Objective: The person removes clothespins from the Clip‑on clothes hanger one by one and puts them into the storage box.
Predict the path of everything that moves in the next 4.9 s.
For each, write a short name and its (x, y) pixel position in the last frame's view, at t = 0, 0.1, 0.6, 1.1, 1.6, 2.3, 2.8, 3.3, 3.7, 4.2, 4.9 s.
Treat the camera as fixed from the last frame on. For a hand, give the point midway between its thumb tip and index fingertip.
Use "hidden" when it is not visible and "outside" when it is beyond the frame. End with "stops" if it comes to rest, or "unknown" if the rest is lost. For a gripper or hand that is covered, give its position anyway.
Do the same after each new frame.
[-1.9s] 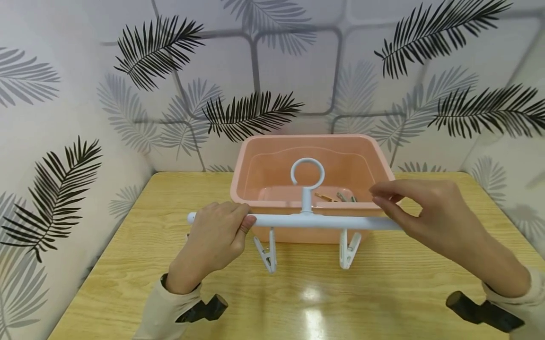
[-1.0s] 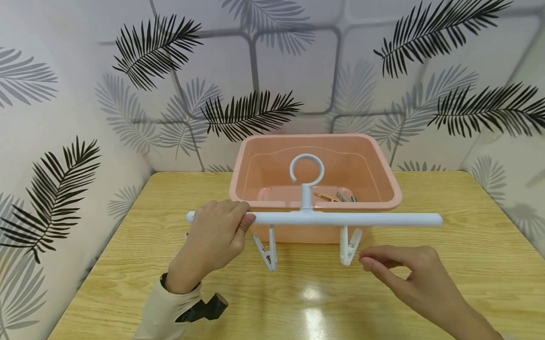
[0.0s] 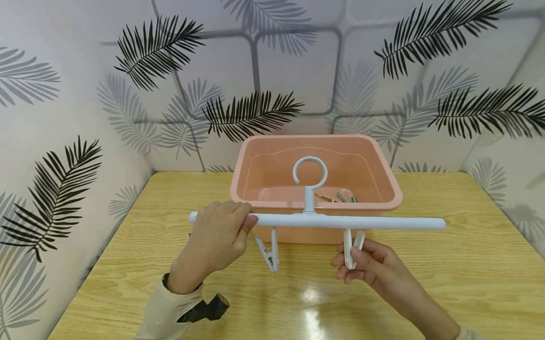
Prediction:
light blue clip-on clothes hanger: (310, 220) (310, 220) (312, 217) (312, 218) (310, 218) (301, 221) (302, 227) (306, 229) (304, 230) stops
white clothespin: (353, 251) (353, 250) (363, 239) (362, 241) (366, 247) (404, 171) (392, 145) (378, 137) (366, 139) (349, 147) (340, 182)
pale blue-grey clothespin: (270, 255) (270, 255) (276, 253) (280, 252) (277, 254) (266, 257) (267, 262) (269, 265) (267, 267) stops
right hand: (341, 244) (342, 243) (351, 241) (355, 241) (359, 250) (397, 178) (387, 155) (375, 149) (367, 150) (348, 153) (342, 183)

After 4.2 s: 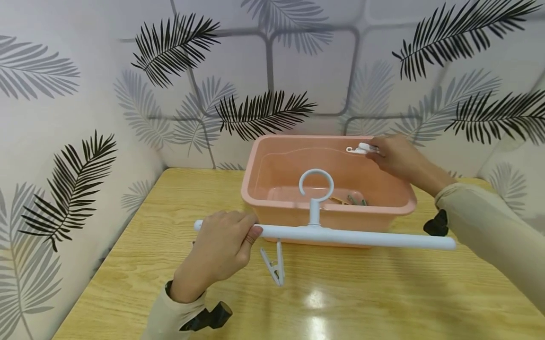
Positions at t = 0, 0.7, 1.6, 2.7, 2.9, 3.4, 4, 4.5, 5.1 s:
light blue clip-on clothes hanger: (314, 233) (313, 235) (316, 232) (321, 227) (320, 226) (322, 221) (323, 216) (328, 218) (328, 221)
white clothespin: (365, 149) (354, 184) (350, 200) stops
pale blue-grey clothespin: (276, 268) (274, 270) (276, 268) (281, 262) (281, 261) (283, 254) (285, 249) (290, 252) (289, 254)
left hand: (261, 226) (259, 227) (260, 226) (263, 224) (262, 222) (264, 217) (266, 213) (272, 213) (272, 216)
right hand: (361, 155) (354, 185) (348, 172) (367, 174) (362, 179) (359, 202) (360, 212) (359, 214) (364, 226)

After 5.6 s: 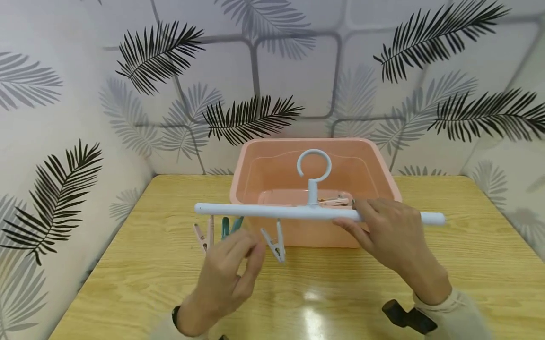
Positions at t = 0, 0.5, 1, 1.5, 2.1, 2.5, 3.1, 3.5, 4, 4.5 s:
light blue clip-on clothes hanger: (313, 212) (307, 212) (308, 213) (309, 214) (305, 213) (306, 213) (317, 215) (320, 216) (321, 216) (324, 220)
pale blue-grey clothespin: (277, 245) (273, 245) (271, 241) (261, 236) (261, 229) (260, 235) (266, 243) (267, 245) (267, 244) (265, 236)
teal clothespin: (230, 228) (226, 237) (228, 236) (228, 233) (223, 234) (227, 235) (236, 239) (239, 238) (241, 236) (241, 231)
left hand: (268, 243) (276, 240) (282, 234) (270, 236) (264, 229) (266, 232) (270, 245) (269, 248) (269, 245) (268, 234)
right hand: (345, 215) (341, 218) (341, 218) (339, 217) (335, 214) (337, 215) (347, 216) (353, 220) (353, 221) (356, 224)

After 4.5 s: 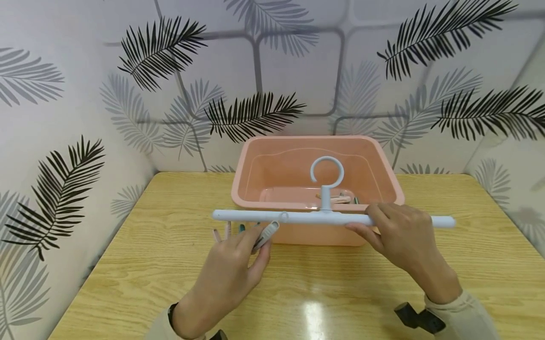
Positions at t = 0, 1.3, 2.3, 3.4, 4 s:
light blue clip-on clothes hanger: (326, 218) (329, 225) (331, 228) (343, 237) (348, 235)
pale blue-grey clothespin: (267, 233) (258, 173) (268, 156) (273, 159) (274, 171)
teal clothespin: (243, 229) (251, 253) (253, 256) (261, 269) (266, 261)
left hand: (270, 232) (259, 181) (265, 163) (269, 164) (270, 174)
right hand: (359, 222) (362, 229) (364, 232) (379, 238) (381, 238)

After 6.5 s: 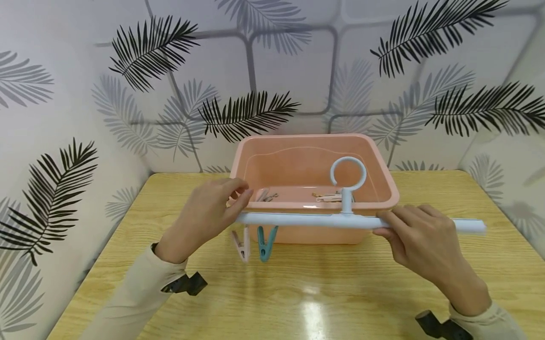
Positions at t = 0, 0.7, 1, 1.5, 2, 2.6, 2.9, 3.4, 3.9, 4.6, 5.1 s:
light blue clip-on clothes hanger: (347, 220) (349, 220) (346, 218) (344, 222) (342, 235) (342, 235) (343, 236) (339, 238) (349, 236) (345, 237) (344, 239)
teal clothespin: (266, 246) (268, 252) (265, 252) (261, 256) (267, 266) (261, 259) (255, 256) (254, 255) (256, 259) (258, 268) (249, 259)
left hand: (254, 191) (250, 237) (263, 270) (272, 253) (281, 269) (275, 255) (269, 258) (259, 254) (262, 256) (267, 265) (259, 255)
right hand: (371, 219) (375, 213) (370, 210) (370, 216) (359, 232) (358, 238) (360, 238) (357, 239) (365, 237) (361, 238) (361, 239)

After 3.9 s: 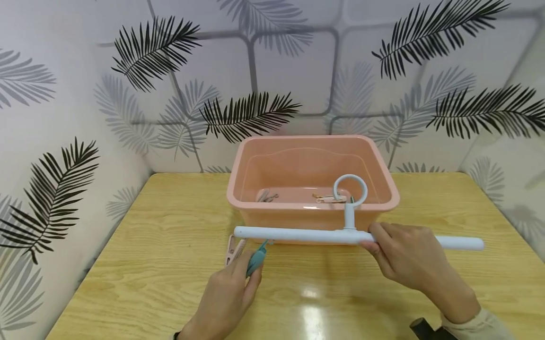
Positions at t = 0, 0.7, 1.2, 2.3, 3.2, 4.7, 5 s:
light blue clip-on clothes hanger: (349, 237) (345, 238) (345, 240) (345, 242) (346, 244) stops
teal clothespin: (256, 260) (259, 268) (249, 259) (239, 186) (249, 170) (286, 115) (278, 142)
left hand: (262, 256) (268, 265) (260, 255) (245, 194) (251, 180) (283, 129) (277, 153)

